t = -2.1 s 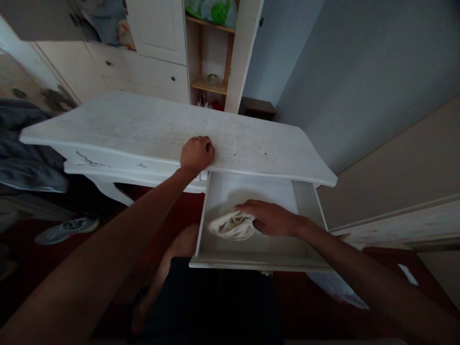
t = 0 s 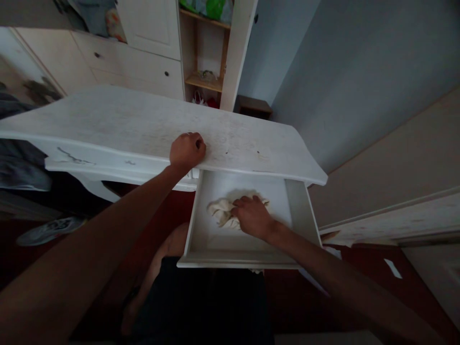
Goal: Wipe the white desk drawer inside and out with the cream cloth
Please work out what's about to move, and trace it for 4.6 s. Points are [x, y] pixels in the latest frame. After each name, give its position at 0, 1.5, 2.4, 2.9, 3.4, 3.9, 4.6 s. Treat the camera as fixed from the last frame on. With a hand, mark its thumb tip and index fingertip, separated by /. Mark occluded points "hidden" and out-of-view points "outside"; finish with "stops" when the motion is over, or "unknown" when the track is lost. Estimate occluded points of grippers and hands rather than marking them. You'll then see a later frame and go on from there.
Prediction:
cream cloth: [231, 211] [235, 215] [295, 191] [317, 211] [310, 198] [335, 256] [308, 191]
left hand: [200, 143]/[203, 145] [200, 144]/[203, 145] [201, 142]/[202, 142] [201, 142]/[201, 143] [202, 142]/[203, 145] [201, 143]/[202, 147] [232, 279]/[242, 288]
right hand: [239, 216]/[234, 218] [225, 250]/[223, 253] [280, 214]/[283, 220] [283, 215]/[280, 216] [327, 212]/[312, 197] [350, 263]/[325, 242] [311, 200]/[308, 187]

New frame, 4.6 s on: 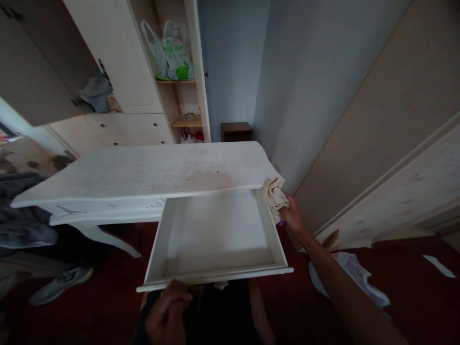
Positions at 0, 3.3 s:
cream cloth: [275, 196] [156, 264]
left hand: [180, 296]/[188, 304] [109, 273]/[128, 256]
right hand: [278, 205]/[275, 193] [168, 255]/[165, 243]

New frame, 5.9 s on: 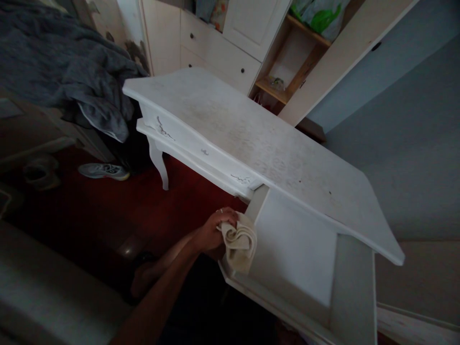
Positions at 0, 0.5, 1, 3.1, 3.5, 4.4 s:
cream cloth: [240, 243] [225, 266] [246, 210] [218, 244] [218, 245] [231, 245]
white desk drawer with round knob: [302, 268] [302, 268] [302, 268] [309, 255] [307, 228] [303, 218]
left hand: [241, 233]/[233, 233] [225, 256]/[221, 251] [243, 214]/[240, 207] [217, 244]/[207, 232] [216, 243]/[209, 229] [240, 247]/[224, 230]

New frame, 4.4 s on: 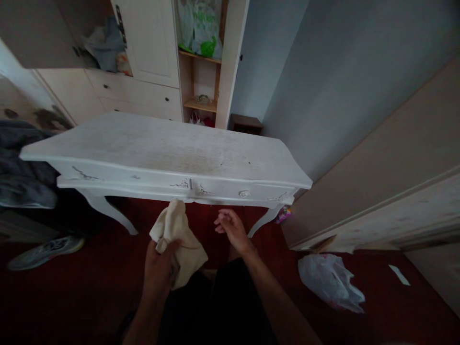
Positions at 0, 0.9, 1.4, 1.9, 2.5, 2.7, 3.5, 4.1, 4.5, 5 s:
cream cloth: [178, 241] [245, 257] [252, 235] [252, 234] [261, 227] [288, 210] [239, 193] [208, 205] [247, 208] [257, 204]
left hand: [183, 238]/[171, 234] [223, 230]/[218, 212] [254, 263]/[259, 242] [244, 251]/[258, 238] [255, 249]/[248, 219] [216, 210]/[211, 192] [181, 152]/[182, 153] stops
right hand: [220, 214]/[217, 212] [247, 274]/[237, 235] [253, 230]/[249, 224] [267, 233]/[250, 225] [266, 219]/[266, 215] [289, 206]/[294, 203] [237, 194]/[245, 183] [209, 212]/[207, 199] [248, 213]/[250, 201] unknown

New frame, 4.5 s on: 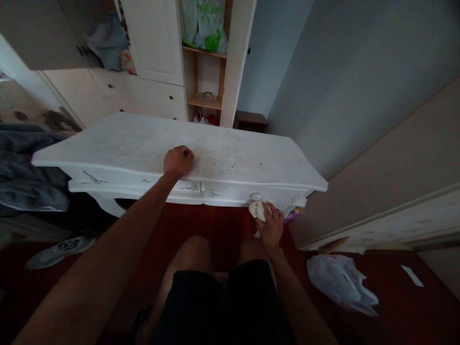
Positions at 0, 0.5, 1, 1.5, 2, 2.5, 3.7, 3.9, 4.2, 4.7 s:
cream cloth: [259, 211] [269, 207] [281, 202] [216, 197] [206, 204] [236, 214] [260, 208] [254, 208] [254, 202] [259, 205]

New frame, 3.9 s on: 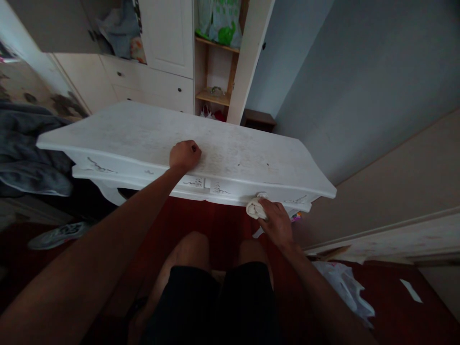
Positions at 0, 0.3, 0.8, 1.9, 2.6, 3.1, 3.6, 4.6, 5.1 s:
cream cloth: [257, 209] [257, 203] [263, 207] [275, 163] [282, 164] stops
right hand: [262, 217]/[257, 202] [260, 210]/[256, 196] [266, 210]/[260, 197] [273, 173]/[274, 151] [318, 156]/[311, 164] [324, 159]/[322, 165] [323, 162]/[334, 160] [340, 156]/[328, 165] [333, 158]/[328, 165]

